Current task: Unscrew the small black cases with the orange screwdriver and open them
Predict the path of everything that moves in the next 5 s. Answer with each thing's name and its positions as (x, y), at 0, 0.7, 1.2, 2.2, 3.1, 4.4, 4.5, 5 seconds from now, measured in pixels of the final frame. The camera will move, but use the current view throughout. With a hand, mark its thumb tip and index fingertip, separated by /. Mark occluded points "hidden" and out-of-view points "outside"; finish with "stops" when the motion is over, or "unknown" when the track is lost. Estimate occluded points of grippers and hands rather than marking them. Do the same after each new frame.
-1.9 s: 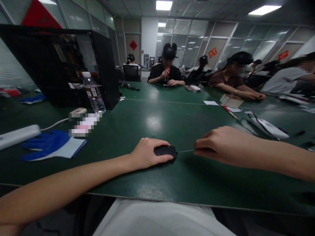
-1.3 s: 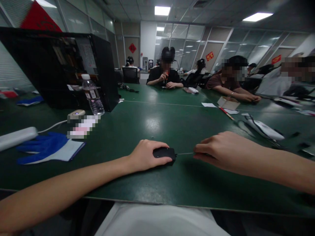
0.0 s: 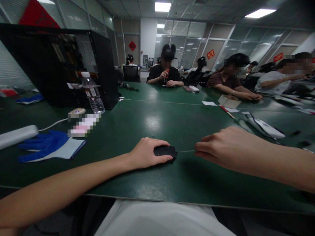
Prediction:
orange and black screwdriver: (196, 151) (191, 153) (195, 149) (187, 142) (183, 145) (176, 145) stops
left hand: (172, 159)/(170, 147) (173, 161)/(171, 149) (174, 162)/(172, 149) (163, 161)/(167, 149) stops
right hand: (199, 151)/(205, 154) (191, 152)/(196, 158) (194, 153)/(195, 150) (181, 149)/(182, 140) (180, 144)/(181, 139) (180, 148)/(171, 145) (178, 150)/(169, 147) (179, 151)/(169, 146)

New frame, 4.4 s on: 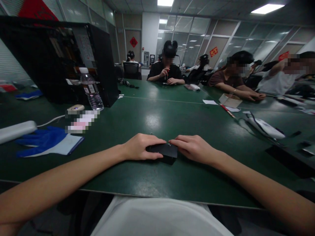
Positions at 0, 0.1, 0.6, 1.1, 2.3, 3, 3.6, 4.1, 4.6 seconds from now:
orange and black screwdriver: (172, 143) (173, 143) (176, 145) (179, 147) stops
small black case with green circuit board: (163, 152) (163, 153) (162, 152) (163, 152) (160, 149) (222, 107) (257, 135) (253, 134) (253, 134)
flat black case lid: (163, 148) (162, 150) (162, 148) (162, 146) (159, 132) (162, 136) (163, 140) (165, 144) (207, 113)
left hand: (161, 159)/(167, 144) (161, 159)/(167, 145) (161, 158)/(167, 146) (162, 152)/(166, 144) (159, 134)/(159, 139) (159, 137)/(160, 143) (160, 139)/(162, 141) (162, 143)/(167, 145) (158, 136)/(163, 133)
right hand: (177, 146)/(168, 144) (176, 148)/(167, 145) (176, 149)/(167, 144) (175, 147)/(168, 144) (163, 166)/(158, 142) (223, 114)/(223, 103) (241, 124)/(249, 124) (171, 142)/(163, 142) (207, 118)/(204, 115)

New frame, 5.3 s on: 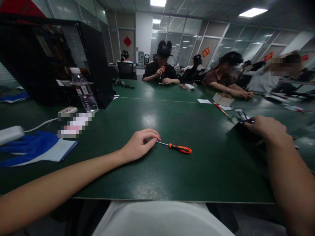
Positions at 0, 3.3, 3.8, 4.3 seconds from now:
flat black case lid: (248, 121) (244, 122) stops
right hand: (243, 122)/(248, 123) (236, 121)/(238, 124) (237, 118)/(238, 121) (235, 120)/(237, 122)

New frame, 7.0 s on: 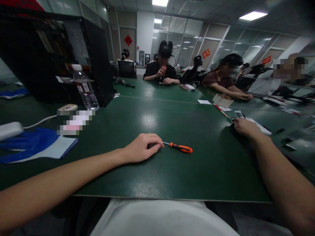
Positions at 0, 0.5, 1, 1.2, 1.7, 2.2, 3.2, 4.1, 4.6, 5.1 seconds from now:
orange and black screwdriver: (178, 147) (178, 147) (178, 147) (178, 147) (178, 147) (186, 147) (178, 115) (177, 114) (178, 116) (177, 120)
flat black case lid: (241, 123) (245, 123) (250, 123) (250, 123) (250, 123) (250, 123) (250, 123) hidden hidden hidden
small black case: hidden hidden (261, 149) (217, 135) (159, 140) (160, 142) (161, 146) stops
left hand: (160, 146)/(164, 149) (160, 146)/(164, 149) (161, 145)/(163, 148) (159, 141)/(164, 140) (159, 140)/(161, 133) (160, 144)/(166, 137) (162, 149)/(167, 140) stops

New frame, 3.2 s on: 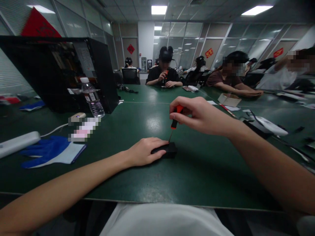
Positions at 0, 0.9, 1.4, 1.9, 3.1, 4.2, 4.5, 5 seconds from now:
orange and black screwdriver: (175, 121) (175, 120) (177, 121) (176, 125) (174, 126) (174, 126) (173, 124) (170, 129)
left hand: (165, 153)/(170, 145) (164, 153)/(171, 145) (165, 154)/(170, 144) (165, 154)/(170, 144) (164, 154)/(163, 145) (162, 157)/(169, 146) (162, 157)/(169, 146) (154, 155)/(158, 156)
right hand: (171, 117)/(172, 117) (172, 118)/(173, 118) (172, 120)/(173, 120) (175, 127)/(167, 124) (178, 127)/(173, 130) (174, 125)/(172, 127) (172, 124)/(171, 126) (172, 129)/(170, 132)

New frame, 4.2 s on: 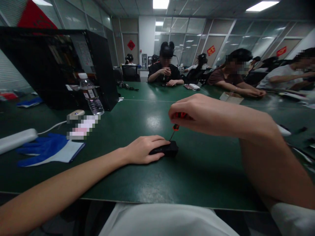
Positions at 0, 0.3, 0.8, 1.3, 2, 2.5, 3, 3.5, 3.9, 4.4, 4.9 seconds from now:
orange and black screwdriver: (177, 124) (176, 123) (174, 128) (173, 130) (170, 131) (168, 133) (168, 132) (170, 129) (168, 131) (167, 136) (169, 131)
left hand: (163, 156)/(171, 145) (163, 156)/(171, 145) (154, 154)/(159, 154) (155, 154)/(163, 153) (156, 154)/(160, 153) (164, 153)/(167, 148) (166, 156)/(170, 145) (165, 153)/(170, 146) (164, 148)/(166, 149) stops
right hand: (177, 123)/(175, 125) (175, 122)/(174, 124) (175, 127)/(173, 130) (174, 131)/(170, 133) (171, 131)/(168, 132) (168, 139)/(165, 142) (168, 136)/(161, 137) (166, 130)/(160, 129) (166, 133)/(157, 133) (166, 135)/(152, 135) (164, 133)/(148, 136)

